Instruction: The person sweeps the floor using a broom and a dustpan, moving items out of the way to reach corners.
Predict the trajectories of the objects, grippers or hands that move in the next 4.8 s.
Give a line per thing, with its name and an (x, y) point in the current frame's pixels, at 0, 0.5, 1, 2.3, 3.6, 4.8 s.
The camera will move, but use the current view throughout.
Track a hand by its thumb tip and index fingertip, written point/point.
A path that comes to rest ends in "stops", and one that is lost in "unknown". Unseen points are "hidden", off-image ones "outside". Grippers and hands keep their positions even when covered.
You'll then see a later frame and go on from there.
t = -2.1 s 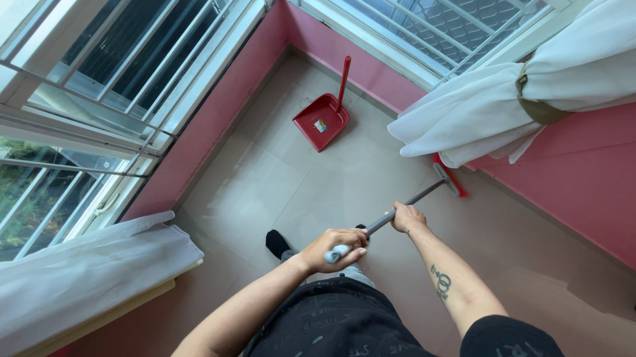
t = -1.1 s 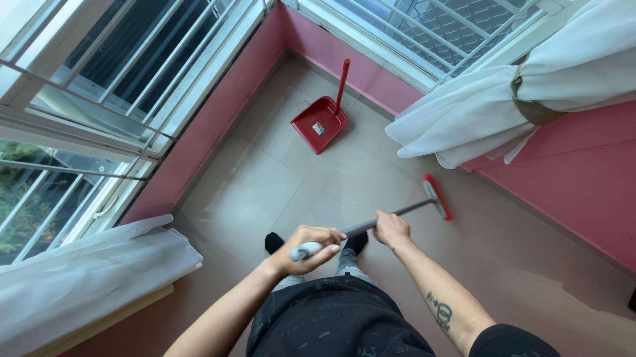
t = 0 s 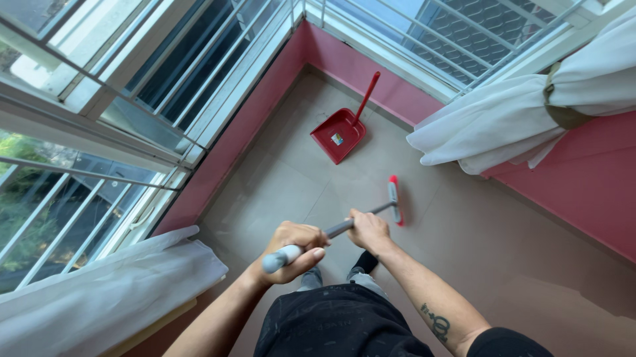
red broom with grey handle: (345, 226) (377, 232) (300, 208) (340, 191) (285, 175) (350, 54)
left hand: (321, 251)/(304, 260) (365, 250)/(355, 256) (297, 225)/(285, 239) (360, 189)/(357, 197) (315, 185)/(305, 185) (340, 72)/(341, 86)
right hand: (349, 222)/(352, 221) (376, 229)/(380, 228) (297, 217)/(300, 208) (371, 176)/(369, 197) (356, 128)/(367, 128) outside

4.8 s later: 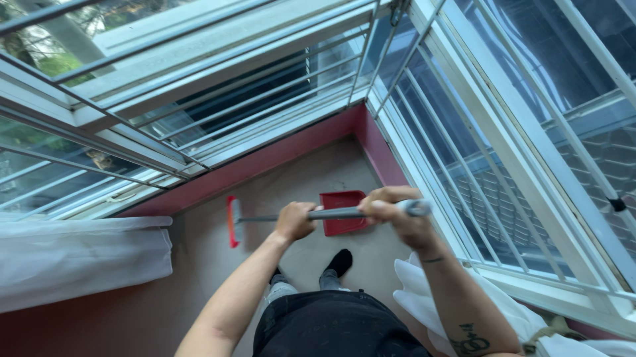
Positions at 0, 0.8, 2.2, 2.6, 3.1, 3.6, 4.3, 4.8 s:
red broom with grey handle: (318, 214) (288, 226) (323, 212) (304, 204) (319, 223) (323, 216) (323, 221) (301, 210)
left hand: (319, 208)/(315, 218) (302, 223)/(298, 230) (334, 214)/(329, 217) (307, 207)/(309, 211) (324, 228)/(323, 231) (332, 219)/(332, 222) (335, 220)/(327, 227) (311, 210)/(309, 215)
right hand: (377, 205)/(372, 216) (304, 225)/(313, 238) (347, 207)/(352, 222) (349, 199)/(354, 221) (345, 225)/(355, 242) (374, 217)/(393, 235) (336, 231)/(350, 243) (333, 208)/(354, 222)

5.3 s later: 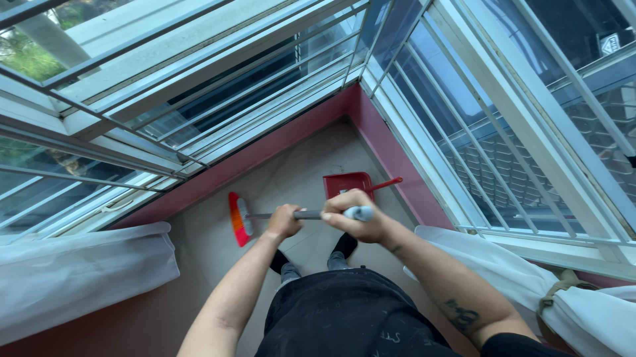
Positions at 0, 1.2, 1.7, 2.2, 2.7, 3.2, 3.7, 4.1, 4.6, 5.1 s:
red broom with grey handle: (301, 214) (333, 204) (311, 203) (266, 225) (350, 196) (338, 160) (286, 152) (326, 207) (295, 213) (258, 199)
left hand: (305, 212)/(301, 216) (334, 203)/(333, 207) (307, 205)/(313, 209) (267, 229)/(269, 229) (357, 193)/(349, 203) (353, 155)/(350, 168) (319, 141)/(315, 160) (316, 205)/(315, 225) outside (187, 245)/(193, 261)
right hand: (326, 219)/(339, 228) (367, 201)/(372, 214) (381, 190)/(389, 210) (285, 220)/(297, 228) (380, 198)/(393, 213) (418, 181)/(420, 140) (352, 208)/(351, 177) (329, 208)/(329, 197) (322, 177)/(327, 175) (294, 183)/(296, 176)

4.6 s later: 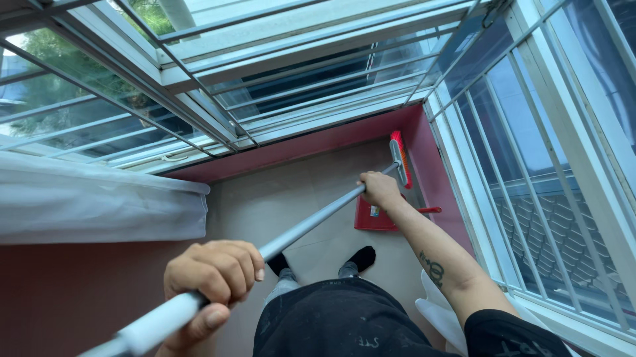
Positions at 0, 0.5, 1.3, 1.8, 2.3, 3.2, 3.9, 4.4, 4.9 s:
red broom with grey handle: (328, 210) (296, 189) (260, 207) (257, 218) (283, 217) (232, 227) (233, 229) (266, 227) (285, 208)
left hand: (222, 315)/(217, 313) (228, 209)/(228, 225) (202, 240)/(193, 252) (177, 273)/(175, 286) (234, 250)/(232, 264) (166, 301)/(164, 301) (219, 303)/(205, 319) (291, 298)/(275, 299) (282, 236)/(275, 189)
right hand: (359, 187)/(365, 187) (331, 185)/(335, 179) (284, 198)/(288, 197) (290, 209)/(293, 203) (306, 205)/(316, 195) (265, 214)/(267, 212) (256, 224)/(255, 221) (275, 216)/(277, 214) (302, 190)/(302, 185)

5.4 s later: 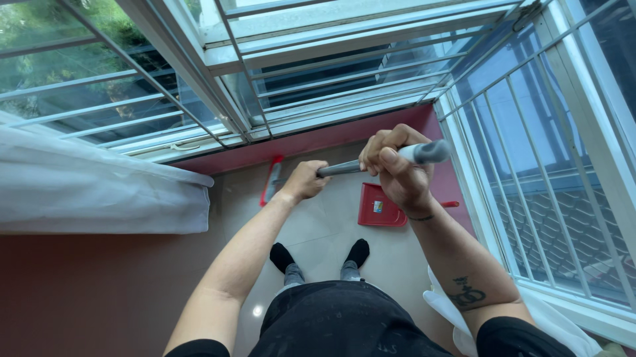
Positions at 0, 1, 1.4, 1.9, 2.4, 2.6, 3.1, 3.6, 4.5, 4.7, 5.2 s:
red broom with grey handle: (333, 170) (465, 182) (434, 191) (491, 181) (479, 188) (497, 178) (474, 180) (382, 185) (306, 218) (325, 243) (410, 330)
red long-handled dustpan: (382, 207) (382, 207) (382, 207) (382, 207) (382, 207) (382, 207) (382, 207) (382, 207) (384, 231) (382, 256) outside
left hand: (333, 176)/(327, 177) (444, 180)/(426, 192) (411, 193)/(402, 199) (458, 181)/(444, 193) (455, 195)/(449, 199) (462, 181)/(452, 192) (452, 189)/(444, 191) (410, 178)/(397, 190) (334, 219)/(324, 235) (355, 249)/(338, 257) (433, 354)/(410, 347)
right hand: (392, 147)/(391, 157) (578, 181)/(572, 203) (504, 193)/(511, 209) (614, 173)/(615, 197) (552, 182)/(564, 201) (607, 165)/(611, 187) (543, 182)/(559, 197) (491, 189)/(501, 163) (449, 268)/(449, 269) (450, 315)/(448, 317) outside

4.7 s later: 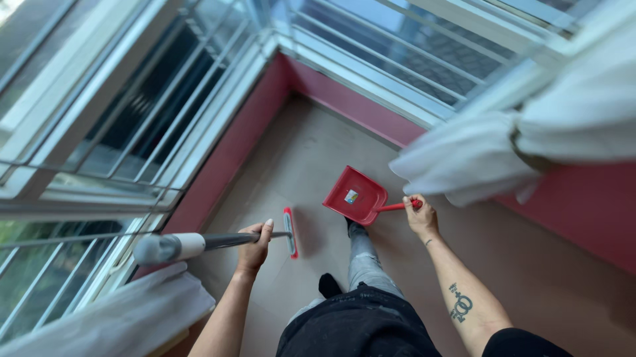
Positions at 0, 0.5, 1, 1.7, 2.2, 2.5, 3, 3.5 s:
red broom with grey handle: (243, 238) (356, 241) (546, 311) outside outside outside outside outside
red long-handled dustpan: (356, 196) (453, 302) outside outside outside outside outside outside
left hand: (271, 221)/(267, 238) (388, 242)/(371, 252) (571, 329)/(543, 332) outside outside outside outside outside
right hand: (404, 198)/(408, 200) (518, 310)/(508, 322) outside outside outside outside outside outside

